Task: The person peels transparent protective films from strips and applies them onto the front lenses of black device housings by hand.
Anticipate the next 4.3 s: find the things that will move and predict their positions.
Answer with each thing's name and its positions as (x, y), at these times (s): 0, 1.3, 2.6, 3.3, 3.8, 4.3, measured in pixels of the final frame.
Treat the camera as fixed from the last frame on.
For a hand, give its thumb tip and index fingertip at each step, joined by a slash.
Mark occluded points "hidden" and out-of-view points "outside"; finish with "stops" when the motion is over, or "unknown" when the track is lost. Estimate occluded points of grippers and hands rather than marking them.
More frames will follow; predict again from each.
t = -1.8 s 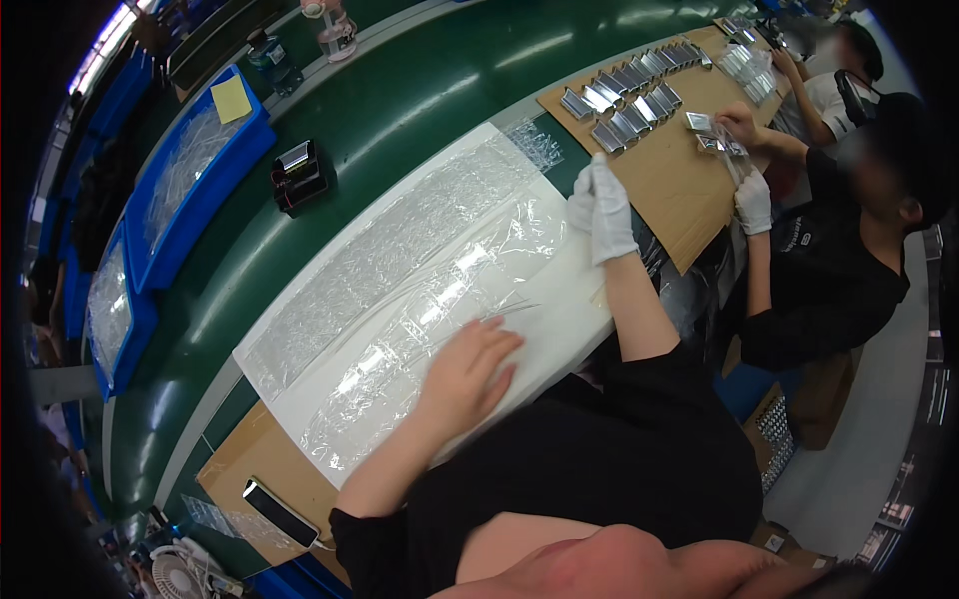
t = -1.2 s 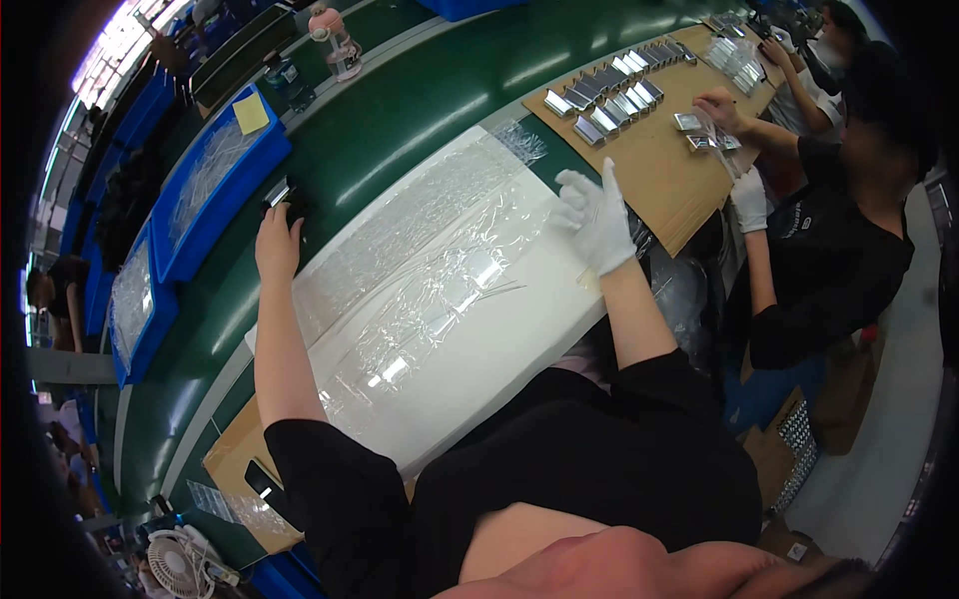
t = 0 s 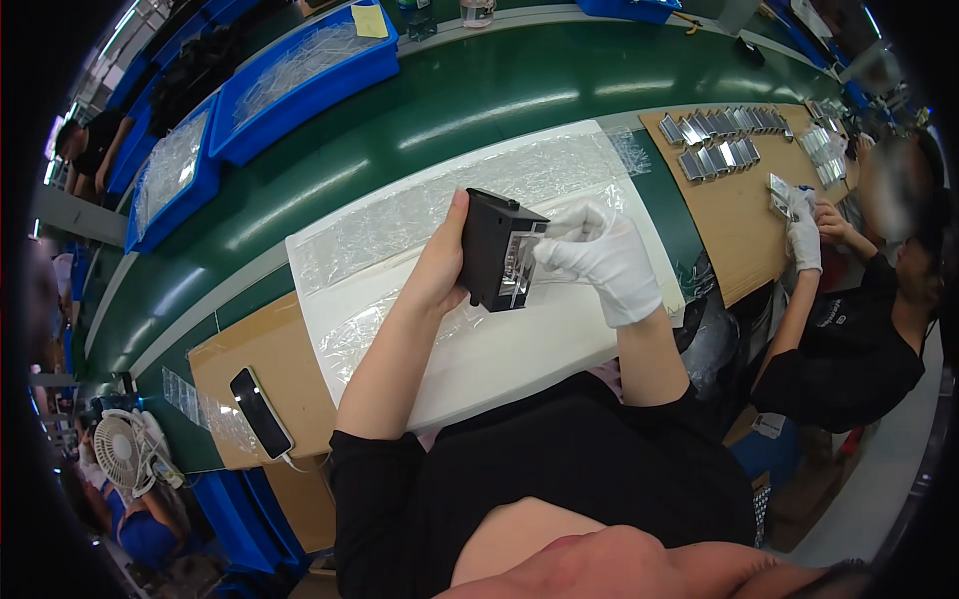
black device housing with lens: (501, 250) (299, 181) stops
left hand: (457, 189)/(500, 213) (511, 299)/(503, 238) (545, 360)/(561, 325) (539, 354)/(552, 316) (537, 354)/(552, 318) (530, 356)/(546, 318)
right hand: (538, 251)/(540, 237) (547, 249)/(547, 217) (678, 202)/(666, 208) (672, 182)/(649, 210) (682, 184)/(662, 212) (683, 186)/(663, 212)

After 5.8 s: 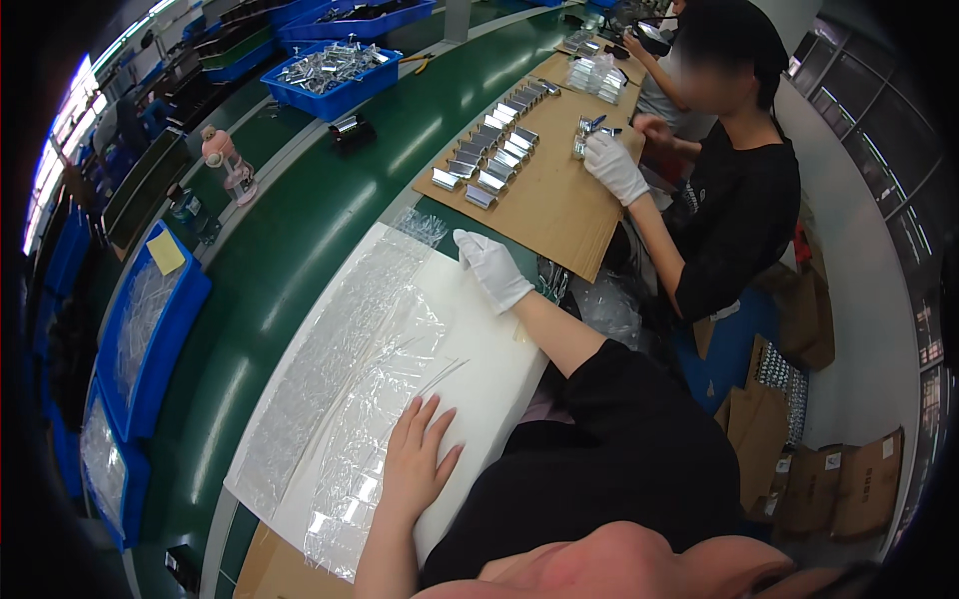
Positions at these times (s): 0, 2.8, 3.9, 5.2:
black device housing with lens: (351, 135) (351, 135) (351, 135) (300, 417)
left hand: (458, 447)/(450, 412) (462, 442)/(453, 409) (273, 312)/(259, 287) (243, 354)/(278, 369)
right hand: (452, 242)/(459, 270) (480, 221)/(482, 244) (495, 216)/(493, 241) (321, 341)/(315, 335)

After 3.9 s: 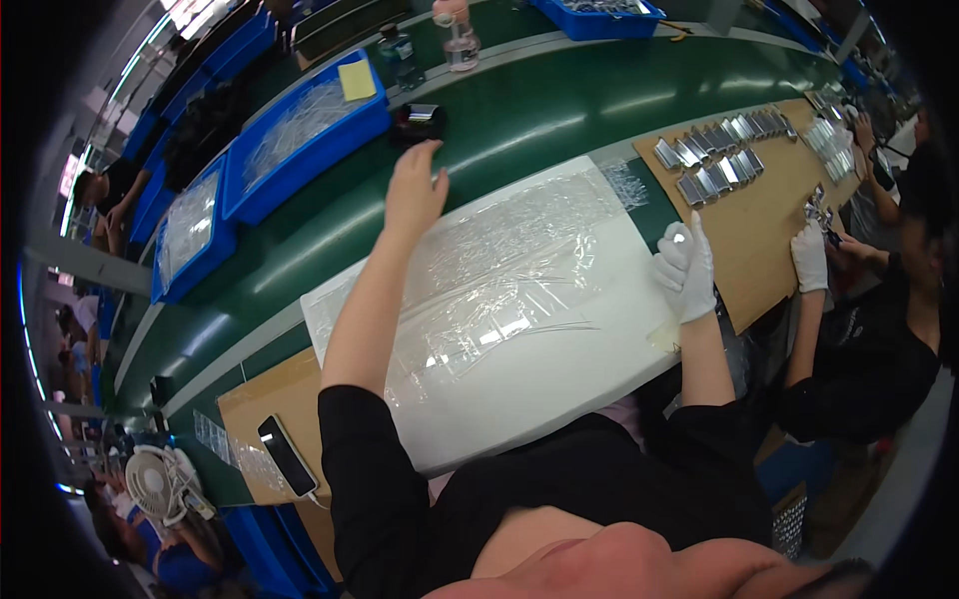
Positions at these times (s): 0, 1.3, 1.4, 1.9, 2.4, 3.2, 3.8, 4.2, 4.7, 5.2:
black device housing with lens: (418, 124) (432, 285) (433, 285) (446, 276) (386, 204) (370, 227) stops
small transparent protective film: hidden (480, 253) (487, 249) (468, 276) hidden hidden hidden hidden hidden hidden
left hand: (443, 178)/(442, 150) (397, 200)/(423, 230) (399, 202)/(423, 231) (398, 203)/(423, 222) (367, 201)/(363, 187) (416, 512)/(564, 508) (387, 421)/(459, 427) (345, 416)/(386, 422) (274, 483)/(273, 474) (237, 489)/(218, 481)
right hand: (693, 216)/(680, 238) (481, 230)/(478, 221) (483, 227)/(483, 219) (465, 246)/(467, 243) (456, 277)/(446, 234) (463, 284)/(450, 235) unknown

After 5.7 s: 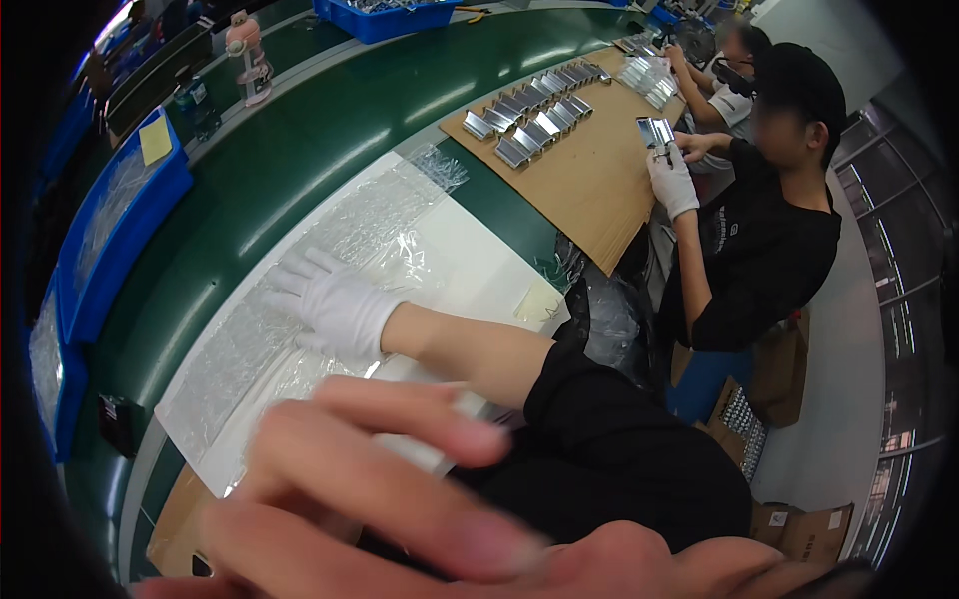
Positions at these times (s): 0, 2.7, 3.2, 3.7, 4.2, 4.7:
right hand: (288, 345)/(253, 305) (343, 344)/(339, 321) (341, 350)/(337, 323) (346, 347)/(341, 330) (341, 336)/(330, 314) (340, 298)/(325, 289)

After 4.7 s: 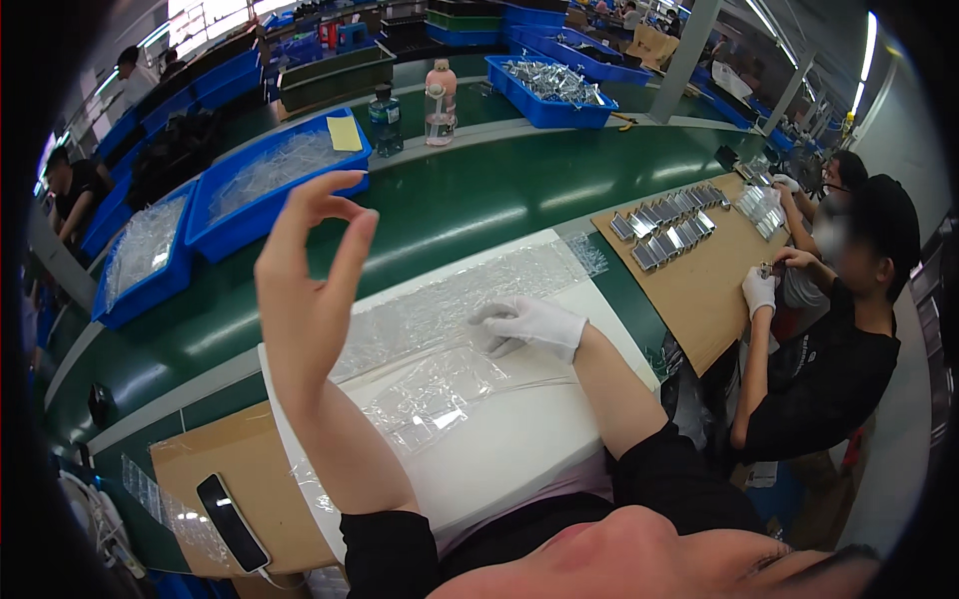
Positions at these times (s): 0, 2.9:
left hand: (378, 224)/(347, 172) outside
right hand: (485, 328)/(472, 318) (456, 340)/(449, 338)

